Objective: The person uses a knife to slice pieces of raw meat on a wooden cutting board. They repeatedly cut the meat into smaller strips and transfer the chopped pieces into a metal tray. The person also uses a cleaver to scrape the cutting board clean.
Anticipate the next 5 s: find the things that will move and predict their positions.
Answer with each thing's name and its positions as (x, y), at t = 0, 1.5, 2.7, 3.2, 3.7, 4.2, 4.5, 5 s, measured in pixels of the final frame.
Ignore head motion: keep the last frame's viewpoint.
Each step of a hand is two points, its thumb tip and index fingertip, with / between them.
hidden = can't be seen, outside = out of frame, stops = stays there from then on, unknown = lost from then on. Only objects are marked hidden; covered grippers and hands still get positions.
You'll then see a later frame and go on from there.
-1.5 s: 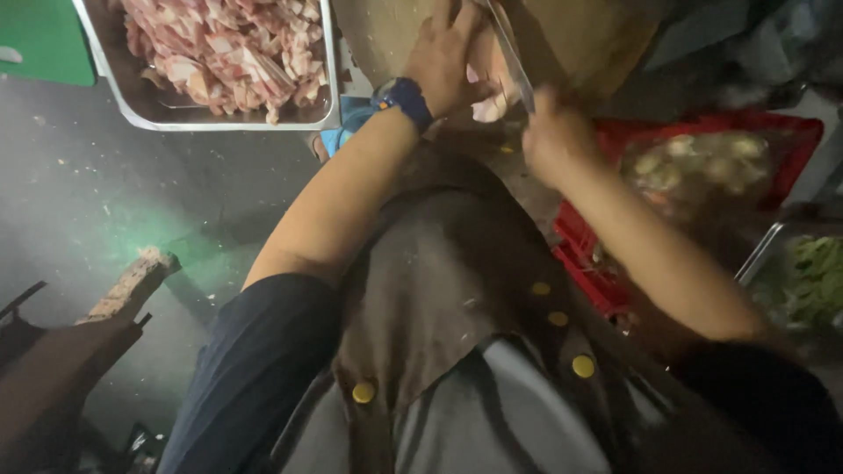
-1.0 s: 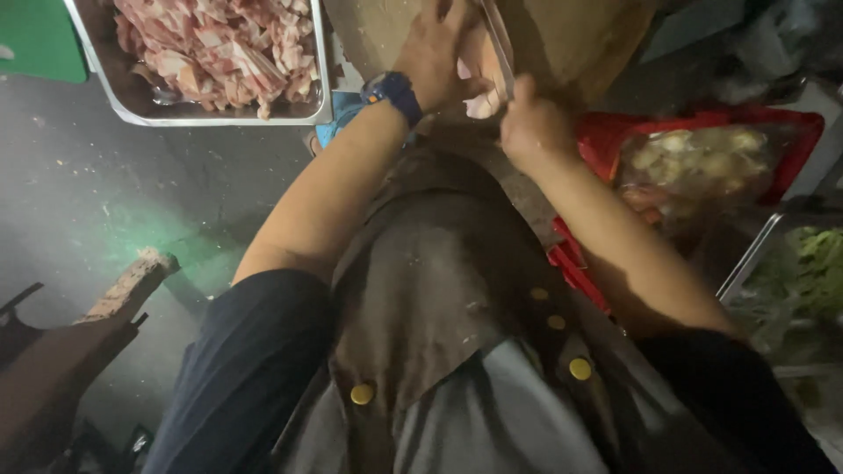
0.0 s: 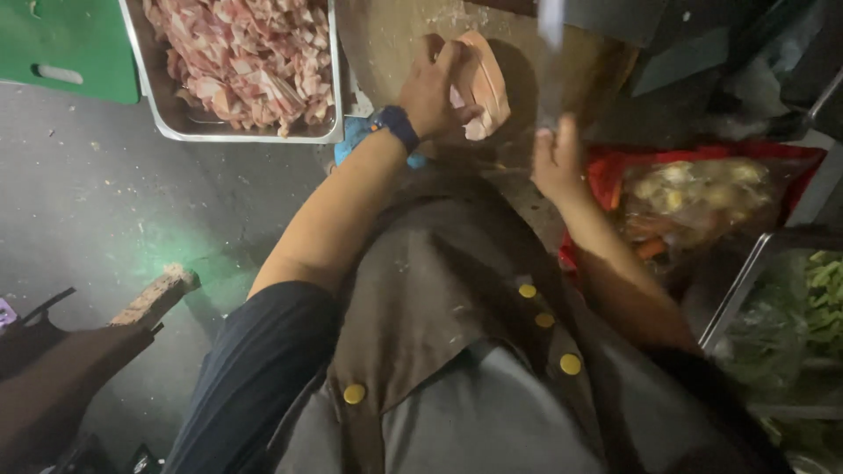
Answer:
black-handled kitchen knife: (551, 59) outside stops
wide steel cleaver: (609, 18) (612, 57) (529, 85) (503, 72) (499, 82) (502, 82) (512, 43) (491, 73)
skin-on chunk of raw pork: (481, 86) (476, 88) (482, 93) (474, 90) (474, 93) (472, 93) (480, 91) (470, 99)
left hand: (479, 112)/(466, 51) (407, 146)/(401, 121) (490, 108)/(466, 61) (477, 90)/(446, 69) stops
right hand: (543, 129)/(543, 131) (535, 57)/(547, 31) (540, 185)/(560, 159) (525, 170)/(542, 141) (522, 174)/(540, 145) (522, 177)/(539, 150) (530, 170)/(554, 141) (513, 159)/(530, 130)

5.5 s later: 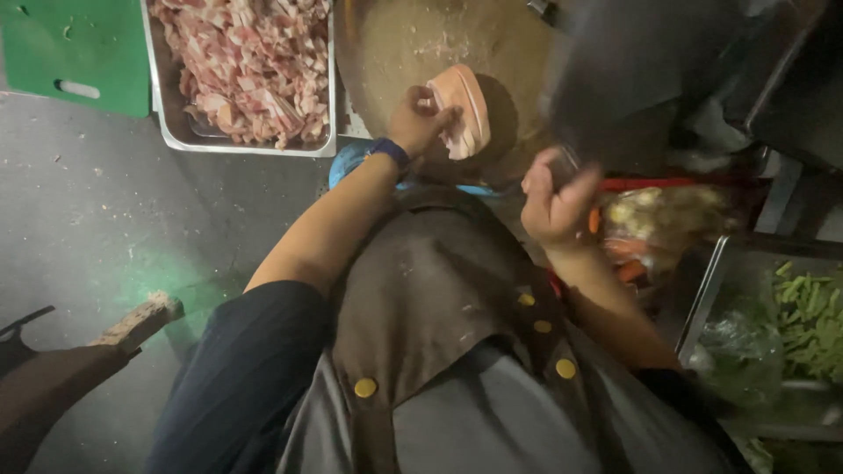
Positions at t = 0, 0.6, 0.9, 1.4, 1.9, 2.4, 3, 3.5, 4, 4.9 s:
wide steel cleaver: (632, 72) (495, 55) (553, 80) (492, 90) (565, 74) (486, 91) (521, 104) (501, 116) (486, 98) (460, 66)
left hand: (457, 113)/(432, 102) (456, 113)/(432, 104) (456, 114)/(433, 105) (458, 109)/(434, 102) (453, 111)/(432, 101) (460, 123)/(440, 108) (448, 86)/(461, 66) (453, 117)/(436, 102) (454, 108)/(435, 111) (453, 116)/(435, 96)
right hand: (540, 167)/(561, 147) (512, 160)/(528, 138) (507, 170)/(512, 167) (500, 182)/(509, 161) (510, 177)/(518, 164) (499, 177)/(504, 174) (520, 190)/(530, 182) (510, 204)/(528, 183) (504, 192)/(519, 167) (482, 144)/(486, 131)

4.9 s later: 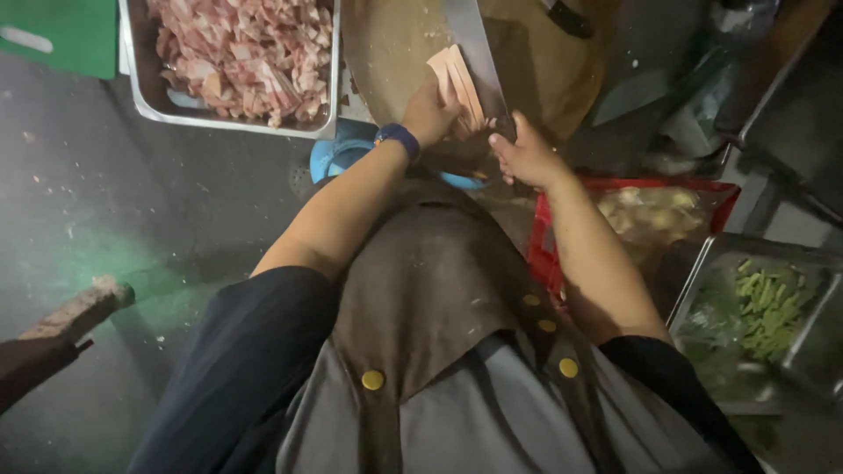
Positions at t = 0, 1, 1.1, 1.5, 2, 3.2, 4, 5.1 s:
wide steel cleaver: (476, 55) (683, 76) (657, 87) (484, 73) (702, 129) (479, 92) (655, 162) (483, 113)
skin-on chunk of raw pork: (457, 90) (463, 86) (463, 85) (458, 89) (464, 86) (460, 94) (465, 94) (465, 118)
left hand: (459, 105)/(439, 83) (456, 94)/(444, 90) (456, 94)/(444, 92) (458, 103)/(447, 86) (454, 92)/(443, 91) (459, 101)/(446, 93) (455, 100)/(447, 100) (459, 106)/(444, 99)
right hand: (492, 137)/(496, 124) (555, 173)/(574, 170) (536, 172)/(538, 168) (500, 156)/(508, 150) (539, 182)/(532, 191) (487, 168)/(502, 151) (540, 199)/(528, 180) (484, 164)/(501, 149)

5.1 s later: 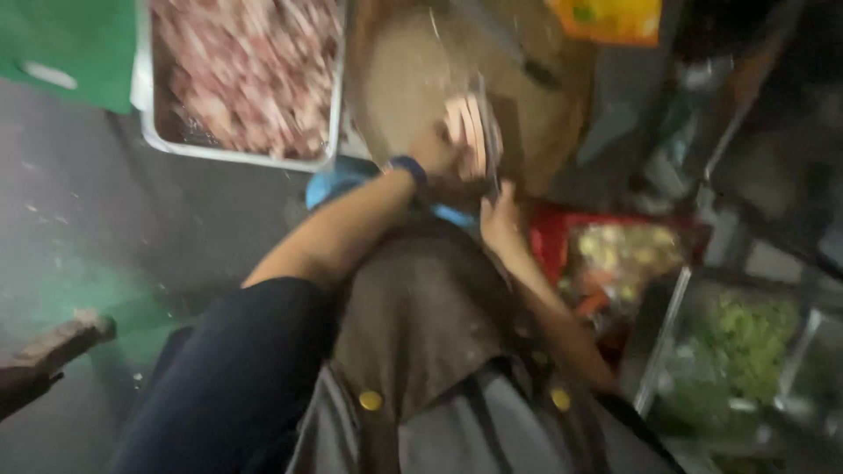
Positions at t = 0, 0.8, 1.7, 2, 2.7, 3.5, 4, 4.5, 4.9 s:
wide steel cleaver: (486, 129) (513, 113) (539, 98) (550, 91) (526, 87) (481, 129) (475, 145) (474, 142) (464, 116)
skin-on chunk of raw pork: (469, 134) (468, 111) (471, 112) (468, 133) (468, 106) (453, 121) (447, 124) stops
left hand: (464, 123)/(448, 117) (465, 124)/(451, 123) (462, 125)/(453, 128) (462, 129)/(449, 123) (463, 131)/(457, 129) (455, 124)/(445, 130) (454, 112)/(437, 121) (456, 103)/(437, 110) (460, 123)/(437, 104)
right hand: (487, 178)/(504, 163) (498, 182)/(523, 174) (513, 192)/(520, 182) (530, 171)/(550, 163) (511, 189)/(533, 177) (486, 208)/(498, 198) (493, 225)/(509, 205) (486, 222)/(503, 208) (478, 191)/(492, 172)

